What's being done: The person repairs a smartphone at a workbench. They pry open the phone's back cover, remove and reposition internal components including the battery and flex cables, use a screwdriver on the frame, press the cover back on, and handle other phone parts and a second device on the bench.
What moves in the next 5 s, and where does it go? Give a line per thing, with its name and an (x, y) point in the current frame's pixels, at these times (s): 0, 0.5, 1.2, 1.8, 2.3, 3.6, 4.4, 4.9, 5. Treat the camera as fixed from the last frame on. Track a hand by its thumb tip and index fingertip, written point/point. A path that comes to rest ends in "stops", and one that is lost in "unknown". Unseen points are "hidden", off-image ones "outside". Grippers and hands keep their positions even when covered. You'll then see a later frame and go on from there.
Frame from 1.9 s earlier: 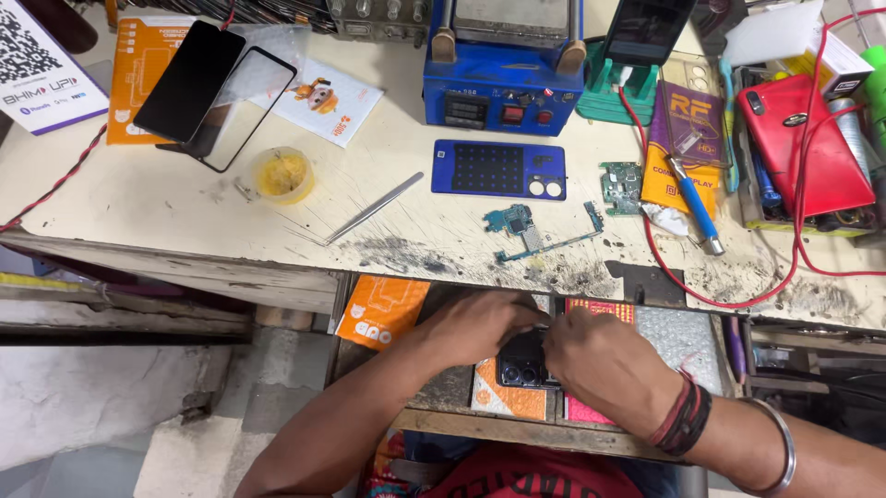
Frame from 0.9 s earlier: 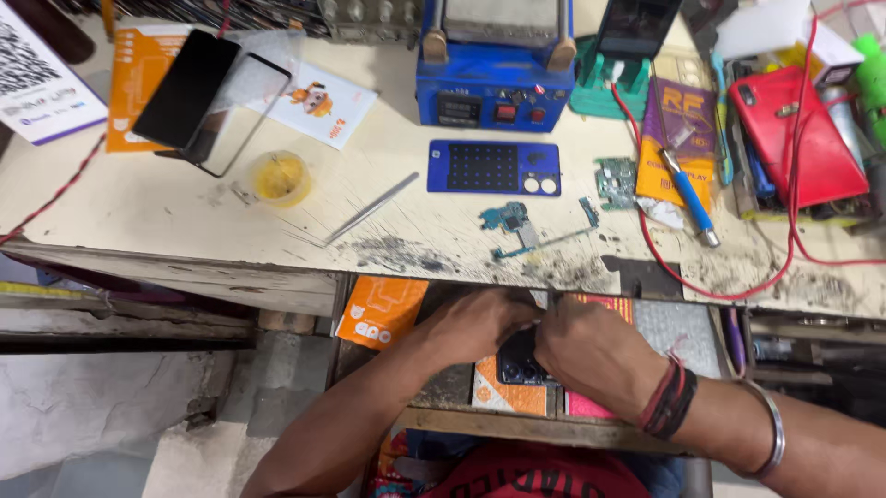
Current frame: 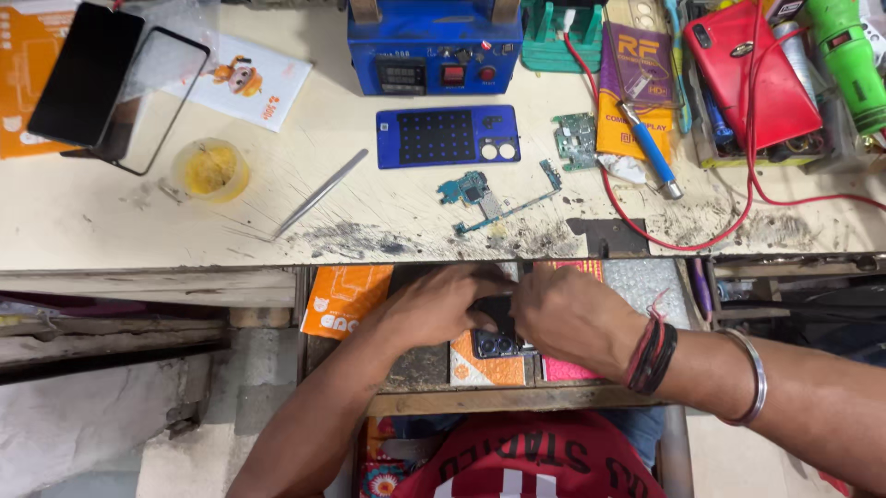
small blue precision screwdriver: hidden hidden hidden hidden (533, 318) (560, 324) (585, 322) (591, 317) (568, 306)
opened smartphone with white battery: (512, 332) (521, 341) (531, 346) (525, 358) (542, 353) (528, 348) (533, 345) (543, 347) (544, 346)
left hand: (492, 334)/(510, 291) (495, 319)/(510, 294) (497, 317)/(517, 303) (505, 320)/(522, 311) (507, 343)/(519, 314) (442, 171)/(439, 160) (492, 362)/(492, 299) (481, 391)/(499, 298) (484, 395)/(500, 297)
right hand: (539, 316)/(548, 310) (545, 317)/(541, 304) (550, 331)/(545, 314) (566, 356)/(547, 336) (578, 351)/(544, 329) (580, 331)/(580, 320) (594, 329)/(600, 316) (588, 326)/(595, 309) (566, 316)/(576, 291)

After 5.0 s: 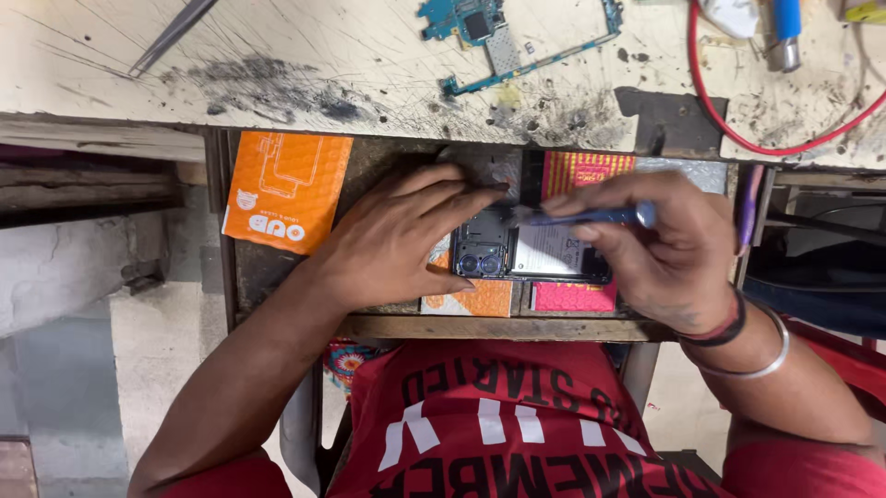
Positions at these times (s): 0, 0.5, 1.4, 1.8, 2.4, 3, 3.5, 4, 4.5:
small blue precision screwdriver: (581, 216) (530, 210) (535, 203) stops
left hand: (460, 294)/(492, 188) (462, 295)/(492, 182) (464, 292)/(495, 183) (467, 296)/(497, 182) (477, 281)/(491, 181) (482, 269)/(492, 182) (483, 255)/(494, 184) (485, 249)/(493, 185) (484, 239)/(491, 189)
right hand: (576, 229)/(596, 197) (530, 217)/(556, 185) (534, 208)/(560, 178) (540, 209)/(568, 178) (537, 206)/(562, 177) (535, 206)/(559, 177) (538, 207)/(564, 174) (538, 208)/(562, 177) (545, 209)/(574, 178)

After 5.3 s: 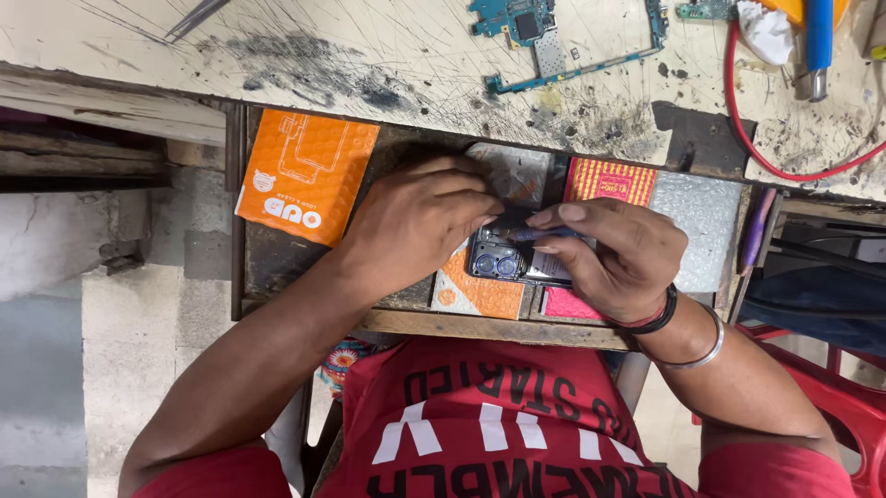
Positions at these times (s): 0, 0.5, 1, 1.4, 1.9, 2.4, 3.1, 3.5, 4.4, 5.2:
small blue precision screwdriver: (540, 234) (533, 238) (548, 234) (584, 222) (586, 228) (539, 264) (565, 256) (546, 268) hidden hidden
left hand: (488, 223)/(493, 209) (488, 225)/(495, 209) (494, 220)/(498, 207) (501, 222)/(505, 205) (497, 217)/(502, 200) (493, 226)/(501, 215) (487, 232)/(497, 219) (491, 228)/(493, 220) (489, 231)/(493, 220) (472, 233)/(483, 219)
right hand: (543, 241)/(571, 210) (537, 247)/(562, 220) (561, 239)/(594, 208) (593, 221)/(648, 205) (587, 229)/(636, 195) (534, 277)/(559, 244) (570, 261)/(588, 224) (557, 274)/(569, 247) (552, 338)/(543, 329) (518, 299)/(510, 295)

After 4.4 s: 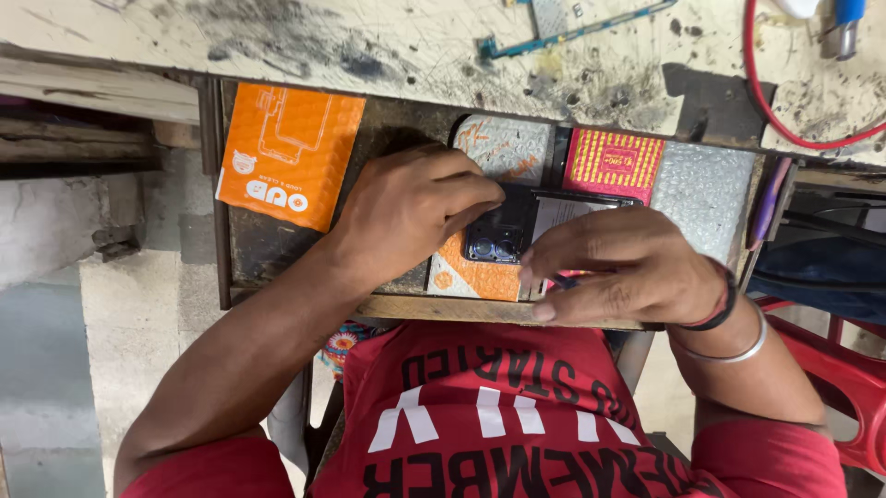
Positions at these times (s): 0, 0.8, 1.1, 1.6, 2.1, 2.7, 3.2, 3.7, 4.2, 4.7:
left hand: (487, 210)/(491, 198) (470, 212)/(480, 198) (471, 211)/(479, 198) (462, 212)/(475, 199) (464, 214)/(479, 199) (471, 207)/(475, 198) (470, 206)/(479, 195) (470, 205)/(477, 193) (472, 205)/(479, 194) (484, 208)/(486, 198)
right hand: (553, 321)/(544, 311) (518, 280)/(510, 277) (526, 286)/(515, 289) (500, 279)/(495, 276) (520, 283)/(506, 295) (551, 283)/(554, 263) (538, 299)/(553, 291) (535, 290)/(546, 279) (541, 289)/(546, 274) (568, 292)/(561, 280)

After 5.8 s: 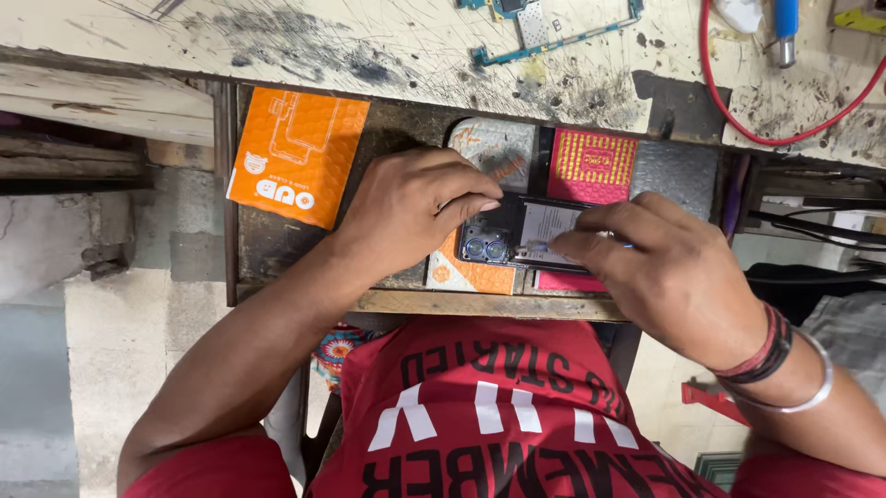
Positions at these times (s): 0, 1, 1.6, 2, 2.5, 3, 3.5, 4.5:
small blue precision screwdriver: (581, 241) (513, 211) (566, 217) (560, 219) (556, 218) (562, 225) (576, 225) (569, 221)
black motherboard cover with camera lenses: (489, 232) (489, 232) (489, 232) (489, 232) (489, 232) (489, 232) (489, 232) (498, 211)
opened smartphone with white battery: (539, 232) (530, 236) (530, 236) (530, 236) (530, 236) (528, 234) (535, 221) (546, 211)
left hand: (493, 205)/(491, 194) (478, 207)/(482, 190) (430, 89)/(423, 85) outside outside (463, 246)/(480, 185) (468, 262)/(489, 168) (477, 260)/(504, 164)
right hand: (591, 269)/(560, 244) (534, 222)/(531, 204) (579, 229)/(583, 214) (575, 228)/(580, 214) (568, 228)/(573, 214) (571, 233)/(580, 219) (580, 233)/(588, 217) (572, 245)/(536, 207)

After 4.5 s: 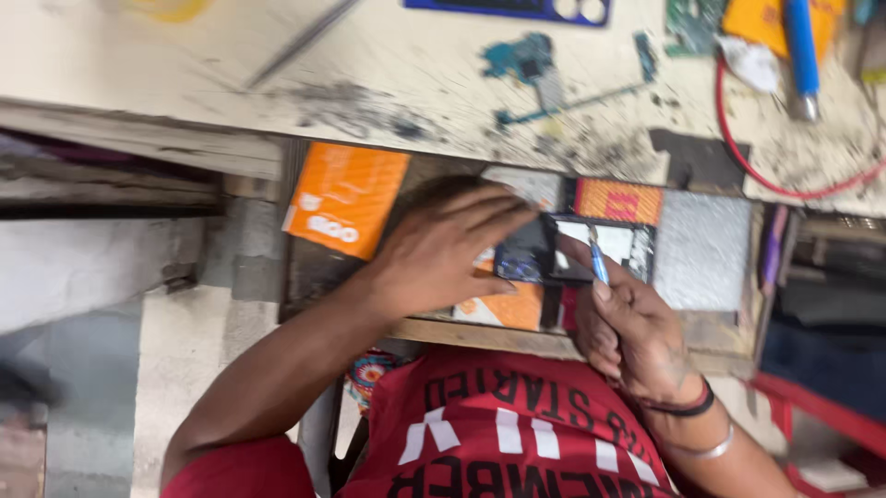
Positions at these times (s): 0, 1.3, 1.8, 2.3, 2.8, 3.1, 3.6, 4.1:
small blue precision screwdriver: (599, 263) (591, 257) (650, 256) (622, 251) (604, 255) (602, 260) (667, 273) (666, 279)
black motherboard cover with camera lenses: (525, 250) (523, 255) (499, 192) outside outside outside outside outside
left hand: (506, 296)/(534, 205) (512, 293)/(535, 213) (505, 229)/(495, 133) (393, 43)/outside (386, 30)/outside (389, 18)/outside (500, 292)/(526, 234) (499, 298)/(527, 222)
right hand: (602, 286)/(567, 247) (594, 278)/(564, 257) (638, 260)/(642, 242) (617, 262)/(619, 240) (600, 267)/(603, 244) (597, 270)/(604, 247) (661, 283)/(681, 267) (688, 296)/(679, 272)

